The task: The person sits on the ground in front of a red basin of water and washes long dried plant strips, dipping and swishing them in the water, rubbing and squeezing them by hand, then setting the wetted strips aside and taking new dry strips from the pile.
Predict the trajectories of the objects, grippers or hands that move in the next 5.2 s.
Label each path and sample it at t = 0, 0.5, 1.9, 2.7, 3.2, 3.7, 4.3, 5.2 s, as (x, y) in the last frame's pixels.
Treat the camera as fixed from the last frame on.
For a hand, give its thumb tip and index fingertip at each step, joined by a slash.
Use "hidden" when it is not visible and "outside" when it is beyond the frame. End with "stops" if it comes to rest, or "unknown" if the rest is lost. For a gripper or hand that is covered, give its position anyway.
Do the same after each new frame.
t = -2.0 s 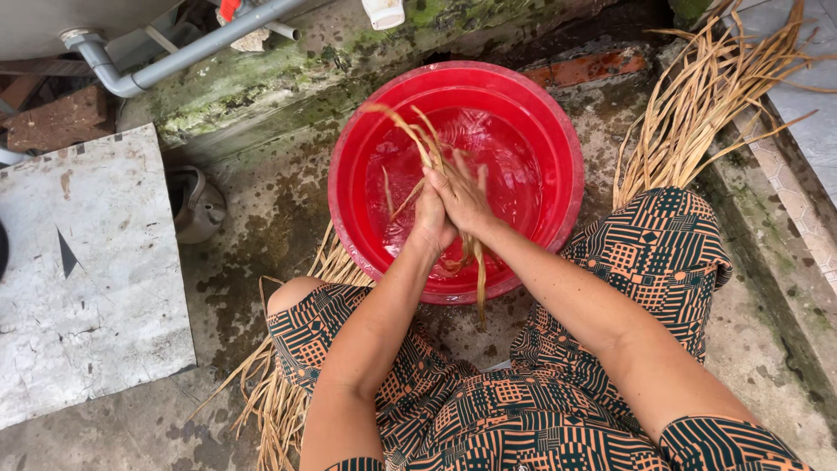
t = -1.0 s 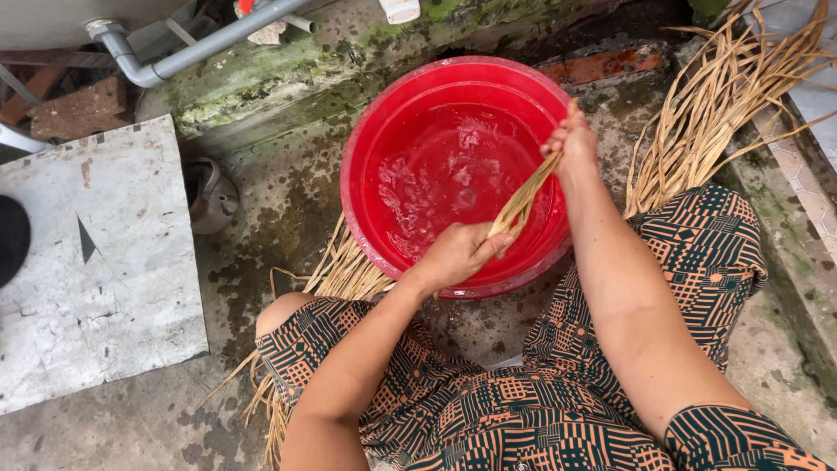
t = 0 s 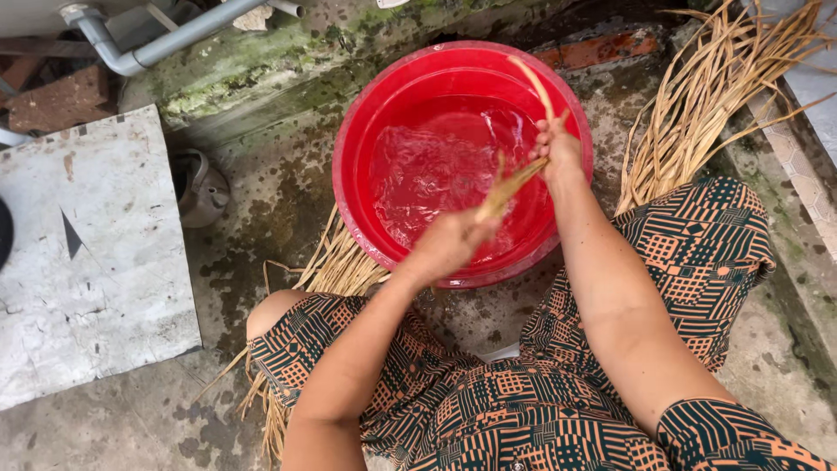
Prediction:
bunch of long dried plant strips: (515, 182) (474, 181) (439, 125) (433, 139) (440, 140) (440, 152) (450, 148) (456, 131)
left hand: (493, 225)/(489, 228) (487, 202)/(487, 228) (424, 140)/(409, 133) (454, 186)/(464, 203) (467, 169)/(483, 173) (456, 194)/(464, 204) (483, 201)/(486, 214) (467, 121)/(478, 118)
right hand: (560, 100)/(532, 112) (464, 157)/(456, 157) (472, 170)/(483, 162) (461, 172)/(460, 182) (462, 169)/(456, 171) (461, 193)/(460, 197) (464, 204)/(466, 211) (470, 115)/(465, 120)

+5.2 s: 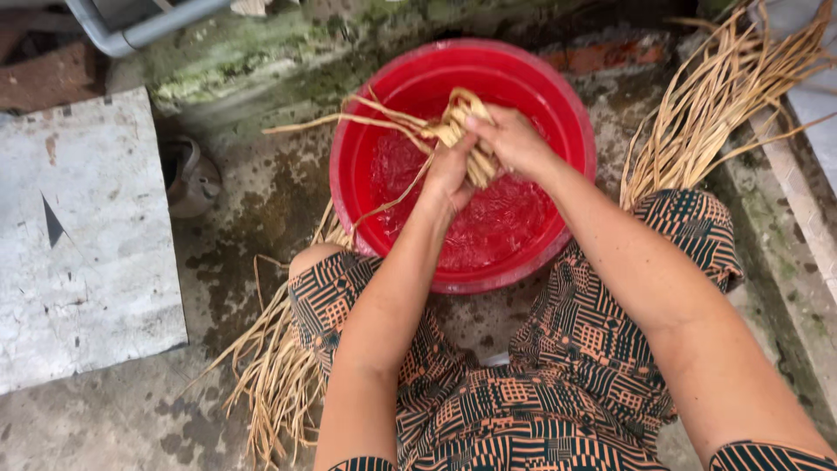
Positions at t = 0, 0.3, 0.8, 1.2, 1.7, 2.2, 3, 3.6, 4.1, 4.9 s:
bunch of long dried plant strips: (458, 137) (467, 134) (454, 158) (478, 129) (534, 137) (453, 140) (412, 129) (502, 178) (398, 136) (434, 170)
left hand: (470, 128)/(480, 125) (481, 139)/(485, 131) (459, 142)/(470, 142) (499, 163)/(505, 194) (497, 216)/(500, 238) (459, 192)/(465, 211) (405, 209)/(416, 221) (513, 262)/(504, 276) (412, 178)/(419, 184) (483, 230)/(475, 216)
right hand: (473, 121)/(467, 125) (474, 112)/(469, 120) (460, 130)/(462, 131) (472, 130)/(463, 137) (573, 55)/(555, 67) (445, 164)/(441, 177) (551, 90)/(542, 101) (486, 136)/(474, 138) (499, 134)/(496, 144) (478, 183)/(475, 194)

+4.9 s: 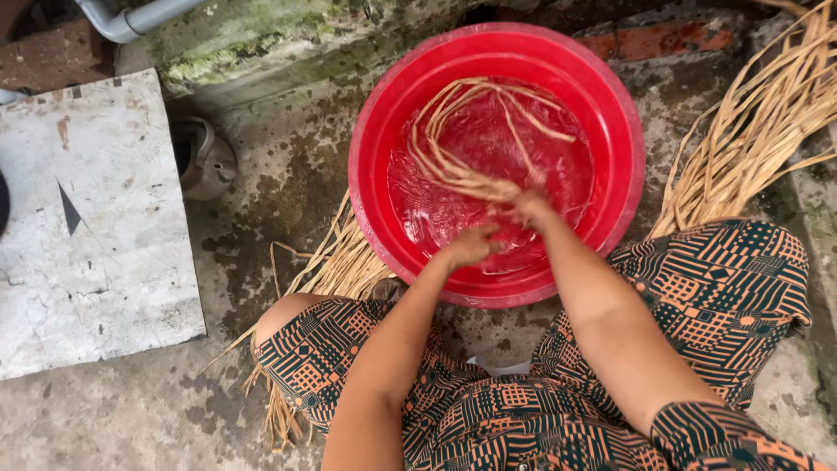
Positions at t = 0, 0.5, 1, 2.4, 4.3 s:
bunch of long dried plant strips: (458, 170) (466, 162) (472, 179) (750, 225) hidden
left hand: (508, 243)/(499, 224) (475, 220)/(468, 212) (473, 213)/(491, 227) unknown
right hand: (504, 187)/(501, 197) (470, 251)/(469, 240) (472, 248)/(471, 248) (719, 242)/(717, 241) (622, 166)/(630, 146)

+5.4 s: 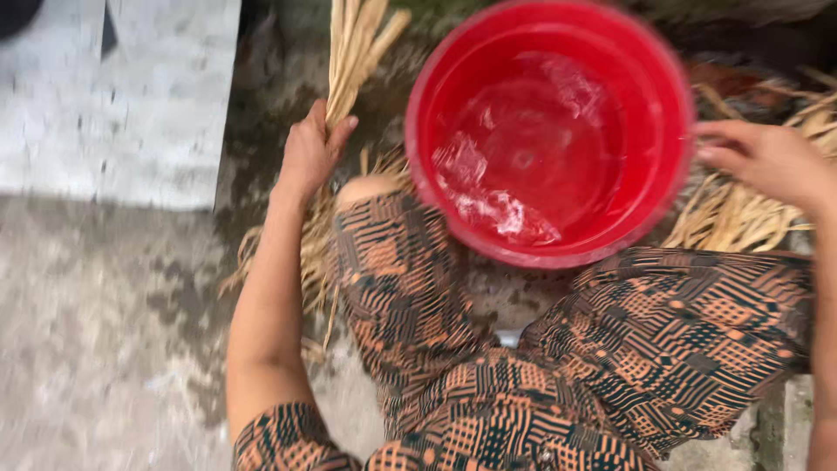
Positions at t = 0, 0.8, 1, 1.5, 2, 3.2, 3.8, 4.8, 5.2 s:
bunch of long dried plant strips: (343, 85) (589, 49) (547, 93) (545, 99) (544, 102) (532, 113) (526, 122) (514, 107) (526, 104)
left hand: (356, 121)/(334, 124) (586, 103)/(607, 78) (568, 98)/(581, 79) (489, 153)/(485, 140) (531, 164)/(510, 170) (504, 161)/(499, 171) (516, 183)/(502, 196) (523, 197)/(525, 195) (520, 188)/(525, 193)
right hand: (698, 151)/(695, 126) (555, 119)/(557, 108) (537, 161)/(544, 154) (570, 173)/(576, 162) (558, 166)/(566, 178) (556, 154)/(551, 149) (548, 171)/(542, 173) (537, 180)/(537, 181) (557, 168)/(565, 169)

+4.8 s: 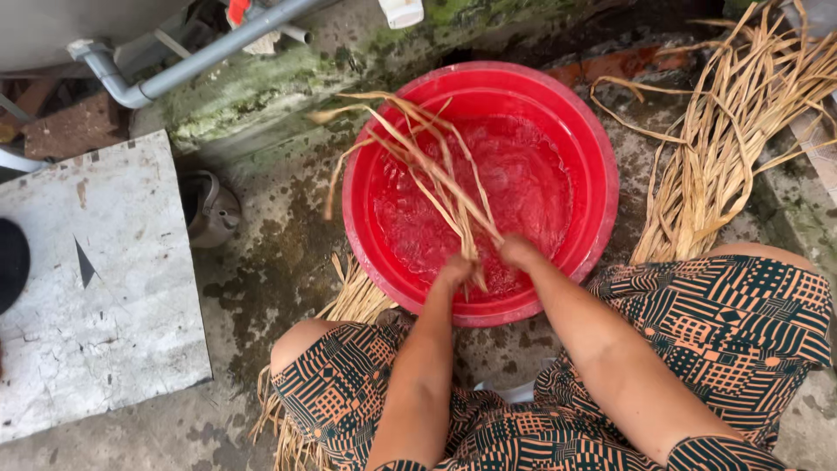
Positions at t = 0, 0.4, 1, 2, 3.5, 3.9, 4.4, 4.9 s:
bunch of long dried plant strips: (438, 177) (447, 170) (454, 170) (447, 165) (455, 198) (454, 203) (470, 191) (502, 199)
left hand: (484, 251)/(486, 247) (477, 244)/(484, 246) (464, 206)/(489, 208) (461, 221)/(464, 227) (466, 196)/(488, 193) (451, 201)/(478, 201) (510, 229)/(501, 233) (471, 222)/(471, 234)
right hand: (488, 232)/(490, 231) (501, 214)/(510, 210) (473, 206)/(472, 204) (461, 225)/(470, 213) (474, 201)/(473, 182) (463, 216)/(462, 192) (470, 211)/(469, 215) (489, 219)/(498, 214)

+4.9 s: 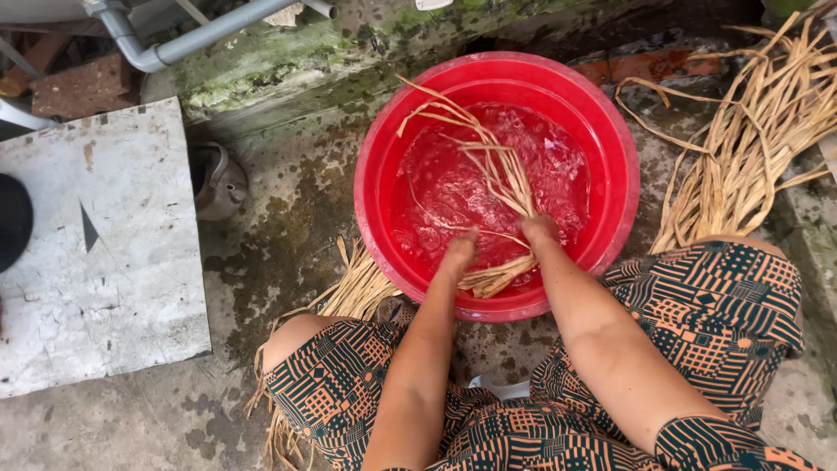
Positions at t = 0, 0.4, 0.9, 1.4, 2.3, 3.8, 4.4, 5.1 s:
bunch of long dried plant strips: (517, 196) (457, 196) (470, 194) (503, 195) (570, 229) (490, 197) (499, 194) (470, 189)
left hand: (484, 217)/(482, 229) (454, 184)/(478, 186) (470, 193)/(492, 190) (507, 200)/(519, 217) (549, 271)/(546, 273) (512, 197)/(508, 196) (515, 202)/(517, 198) (495, 191)/(503, 176)
right hand: (502, 216)/(511, 211) (461, 199)/(456, 188) (474, 205)/(476, 183) (494, 186)/(483, 196) (627, 132)/(612, 127) (581, 116)/(573, 145) (530, 155)/(523, 167) (521, 164)/(506, 185)

